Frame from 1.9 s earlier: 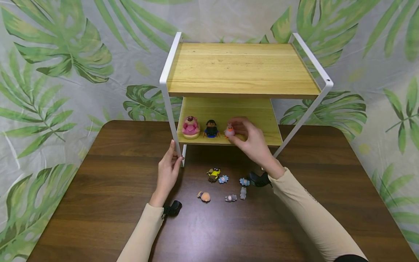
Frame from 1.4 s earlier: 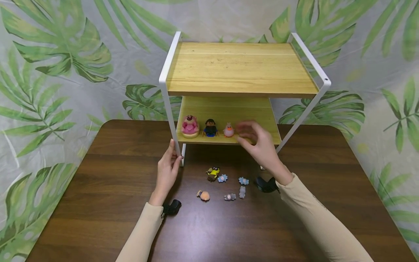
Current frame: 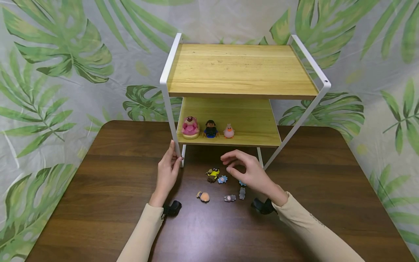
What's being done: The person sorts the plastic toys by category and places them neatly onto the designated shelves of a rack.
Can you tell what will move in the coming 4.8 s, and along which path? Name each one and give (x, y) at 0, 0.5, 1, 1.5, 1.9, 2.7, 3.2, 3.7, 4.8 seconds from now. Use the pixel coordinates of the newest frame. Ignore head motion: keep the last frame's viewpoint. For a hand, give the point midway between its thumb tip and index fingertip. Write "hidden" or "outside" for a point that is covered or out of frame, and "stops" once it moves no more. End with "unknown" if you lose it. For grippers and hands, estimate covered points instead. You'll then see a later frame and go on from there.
peach round-headed figurine: (204, 196) (204, 196) (204, 196) (204, 196) (204, 196) (204, 197) (206, 194) (213, 190) (223, 176)
right hand: (227, 164) (221, 176) (216, 187) (209, 195) (205, 200) (203, 199) (206, 195) (212, 190) (224, 173)

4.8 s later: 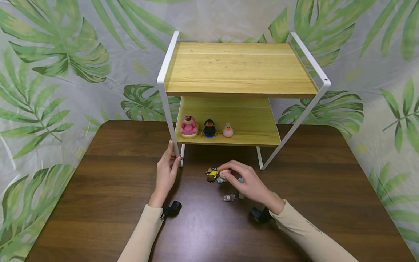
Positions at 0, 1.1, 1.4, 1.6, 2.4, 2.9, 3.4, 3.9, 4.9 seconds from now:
peach round-headed figurine: (223, 175) (233, 162) (237, 157) (239, 154) (246, 146) (249, 138) (251, 133) stops
right hand: (223, 173) (232, 163) (236, 157) (239, 154) (246, 145) (251, 137) (252, 131) stops

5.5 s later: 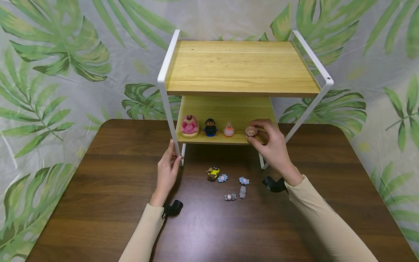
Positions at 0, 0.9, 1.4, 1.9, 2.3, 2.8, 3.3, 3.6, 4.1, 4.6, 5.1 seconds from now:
right hand: (252, 132) (260, 137) (257, 146) (247, 155) (239, 161) (230, 167) (224, 171) (222, 171) (219, 171) (215, 172) (213, 174)

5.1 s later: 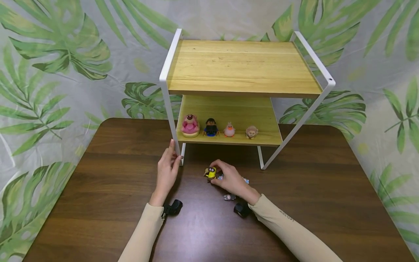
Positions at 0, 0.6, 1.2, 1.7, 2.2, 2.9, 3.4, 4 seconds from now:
yellow minion figurine: (211, 173) (211, 176) (214, 174) (214, 172) (215, 167) (220, 156) (223, 146) (222, 139)
right hand: (213, 174) (214, 173) (216, 171) (216, 169) (217, 164) (224, 153) (226, 143) (225, 138)

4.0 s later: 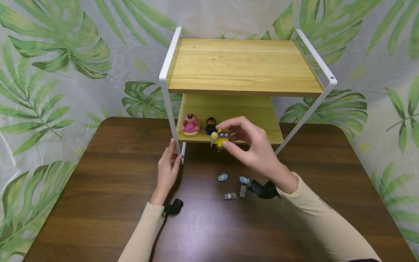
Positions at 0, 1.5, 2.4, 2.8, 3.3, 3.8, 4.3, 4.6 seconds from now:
yellow minion figurine: (222, 139) (215, 99) (202, 73) (197, 66) (190, 64) (187, 64) stops
right hand: (225, 137) (219, 95) (203, 68) (198, 61) (190, 58) stops

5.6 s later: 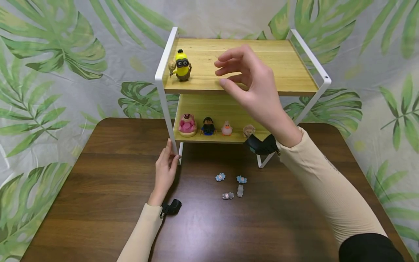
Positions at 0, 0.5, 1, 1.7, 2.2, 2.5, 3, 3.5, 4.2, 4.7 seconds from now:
right hand: (222, 71) (236, 88) (239, 109) (239, 137) (237, 151) (235, 158) (232, 169) (229, 174) (225, 175) (222, 175)

